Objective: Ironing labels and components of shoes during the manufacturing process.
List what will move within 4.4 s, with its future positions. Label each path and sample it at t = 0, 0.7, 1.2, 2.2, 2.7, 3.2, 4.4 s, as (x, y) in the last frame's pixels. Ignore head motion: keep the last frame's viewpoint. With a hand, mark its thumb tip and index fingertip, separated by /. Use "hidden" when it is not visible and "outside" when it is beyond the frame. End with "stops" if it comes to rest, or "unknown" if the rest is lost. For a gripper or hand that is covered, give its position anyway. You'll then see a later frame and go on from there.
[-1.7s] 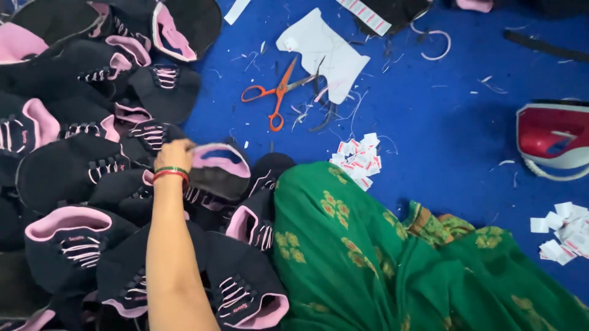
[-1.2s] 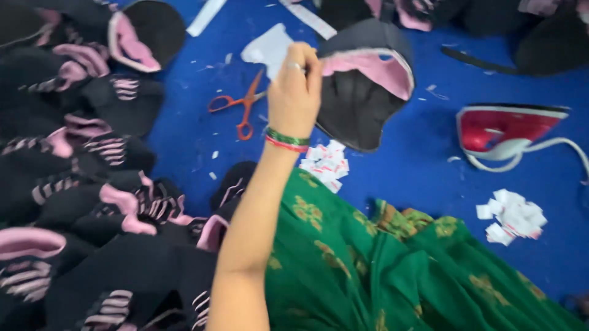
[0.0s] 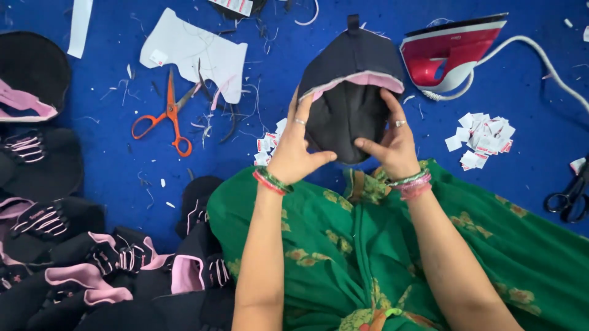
red and white iron: (446, 57) (446, 57) (446, 57) (446, 57) (446, 57) (446, 57) (455, 90)
left hand: (334, 158)/(310, 87) (280, 126)/(292, 112) (284, 149)/(284, 145) (343, 77)/(339, 79) (333, 107)/(343, 81) (333, 107)/(340, 82) (335, 110)/(340, 91)
right hand: (356, 146)/(380, 93) (350, 138)/(362, 92) (348, 135)/(351, 91) (344, 131)/(364, 75) (347, 135)/(351, 80) (347, 134)/(349, 79) (454, 84)/(481, 77)

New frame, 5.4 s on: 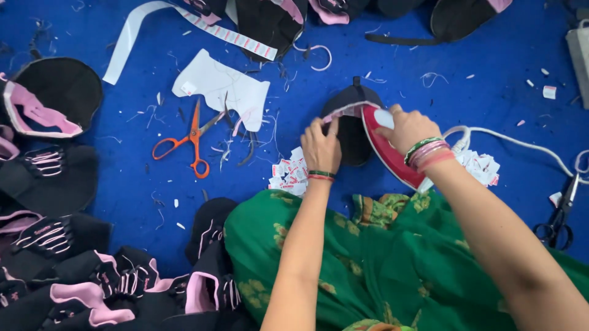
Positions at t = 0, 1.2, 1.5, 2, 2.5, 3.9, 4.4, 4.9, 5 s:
red and white iron: (394, 145) (380, 133) (387, 134) (375, 133) (377, 132) (416, 67) (414, 101) (431, 113) (431, 113)
black shoe upper with pink lining: hidden hidden hidden hidden hidden hidden (196, 280) (85, 218) (78, 200)
black shoe upper with pink lining: hidden hidden hidden hidden hidden hidden hidden (177, 230) (189, 216)
left hand: (329, 136)/(335, 114) (345, 139)/(335, 109) (346, 138)/(336, 109) (344, 138)/(333, 109) (340, 138)/(333, 107) (215, 102)/(208, 92) (197, 261)/(189, 249) (66, 243)/(63, 245) (42, 237)/(39, 234)
right hand: (376, 133)/(392, 114) (362, 115)/(376, 97) (371, 123)/(386, 102) (359, 117)/(378, 100) (358, 115)/(378, 100) (418, 94)/(427, 60) (405, 127)/(419, 107) (487, 315)/(463, 305) (486, 327)/(461, 324)

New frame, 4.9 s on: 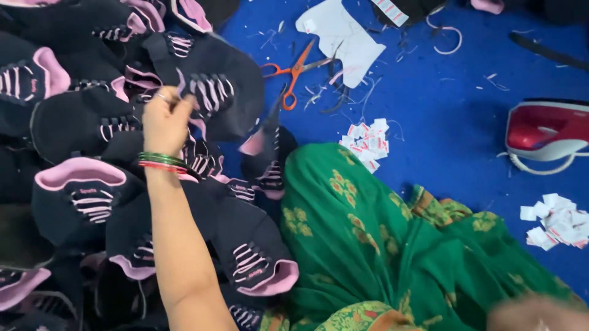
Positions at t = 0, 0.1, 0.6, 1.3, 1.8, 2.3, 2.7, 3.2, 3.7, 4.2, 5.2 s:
black shoe upper with pink lining: (214, 89) (221, 70) (383, 108) (428, 142) (429, 130) (430, 132) (432, 132) (437, 131) stops
black shoe upper with pink lining: (260, 138) (275, 134) stops
small white label: hidden hidden hidden hidden hidden hidden (357, 135) (427, 131) (440, 117) stops
left hand: (196, 100)/(192, 101) (190, 83)/(188, 81) (386, 71)/(395, 63) (407, 147)/(423, 120) (406, 129)/(428, 105) (359, 127)/(361, 122) (354, 137)/(354, 131) (420, 125)/(423, 122) (438, 108)/(439, 109) (427, 123)/(441, 106) (425, 128)/(435, 112)
right hand: (521, 323)/(499, 306) (520, 325)/(492, 315) (441, 149)/(418, 137) (440, 164)/(457, 140) (409, 163)/(437, 118) (407, 163)/(435, 118) (409, 164)/(437, 118) (410, 162)/(443, 117) (410, 157)/(447, 121) (414, 158)/(441, 119) (500, 162)/(538, 169)

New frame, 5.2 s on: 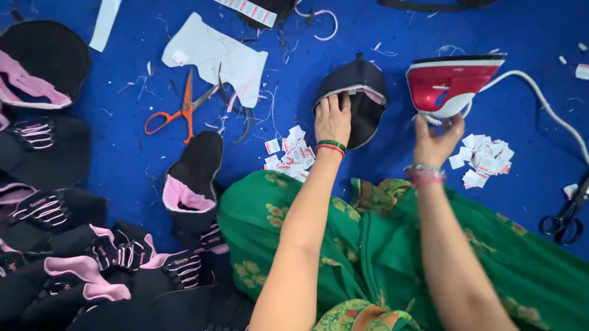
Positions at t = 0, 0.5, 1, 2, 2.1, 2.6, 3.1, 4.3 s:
red and white iron: (449, 85) (407, 140) (376, 115) (387, 126) (388, 121) (379, 113) (384, 116) (369, 120)
left hand: (342, 108)/(344, 89) (344, 107)/(343, 90) (343, 109)/(339, 89) (333, 127)/(327, 93) (330, 125)/(328, 91) (334, 123)/(334, 86) stops
right hand: (418, 117)/(451, 111) (393, 134)/(410, 108) (362, 101)/(376, 80) (369, 103)/(385, 79) (368, 100)/(384, 78) (362, 99)/(380, 79) (370, 106)/(382, 80) (361, 105)/(380, 82)

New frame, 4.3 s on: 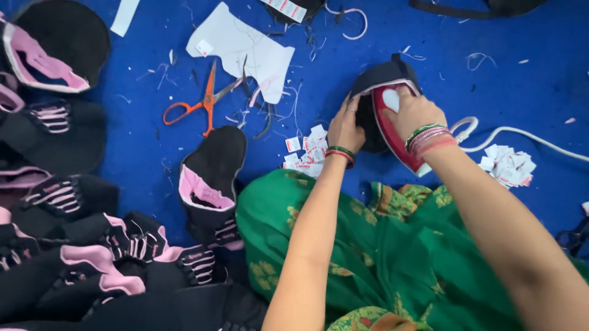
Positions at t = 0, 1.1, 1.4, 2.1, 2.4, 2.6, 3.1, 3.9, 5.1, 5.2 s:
red and white iron: (399, 127) (484, 160) (484, 84) (494, 94) stops
black shoe upper with pink lining: (382, 103) outside hidden hidden hidden hidden hidden hidden hidden hidden
black shoe upper with pink lining: (211, 181) (211, 181) (211, 181) (312, 115) (380, 129) (389, 132) (367, 117) (369, 119) (368, 108) (369, 108)
small white label: hidden hidden hidden hidden hidden hidden (478, 174) (375, 110) (376, 92) (377, 91)
left hand: (353, 126)/(357, 92) outside outside (268, 85)/(282, 60) (400, 96)/(423, 81) (394, 115)/(403, 102) (378, 147)/(389, 129) (368, 106)/(375, 103) (366, 115)/(372, 95) (367, 115)/(374, 94)
right hand: (387, 111)/(407, 89) (453, 142)/(476, 115) (464, 97)/(483, 82) (440, 135)/(446, 129) (391, 164)/(394, 142) (388, 161)/(396, 141) (472, 170)/(481, 172) (371, 143)/(382, 113) (371, 135)/(380, 98) (372, 135)/(381, 97)

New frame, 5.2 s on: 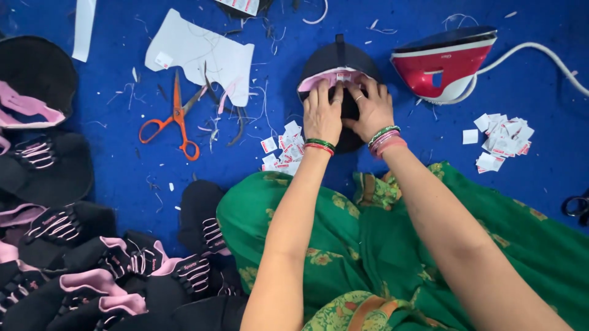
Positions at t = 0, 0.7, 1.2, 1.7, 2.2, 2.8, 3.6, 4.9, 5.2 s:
red and white iron: (440, 66) (426, 58) (359, 120) (357, 128) (362, 129) (349, 122) (341, 124) (337, 104) (357, 115)
black shoe upper with pink lining: (339, 96) (336, 100) (329, 101) (328, 102) (329, 101) (326, 104) (326, 101) stops
small white label: (341, 78) (337, 85) (327, 86) stops
left hand: (336, 104)/(339, 82) (338, 105)/(337, 84) (337, 107)/(335, 86) (335, 107)/(333, 85) (336, 108)/(336, 85) (324, 103)/(308, 82) (322, 105)/(320, 80) stops
right hand: (346, 123)/(348, 83) (433, 74)/(459, 61) (357, 113)/(369, 84) (358, 107)/(373, 81) (357, 98)/(371, 78) (345, 99)/(357, 76) (346, 108)/(358, 82) (334, 79)/(352, 55) (354, 96)/(371, 73)

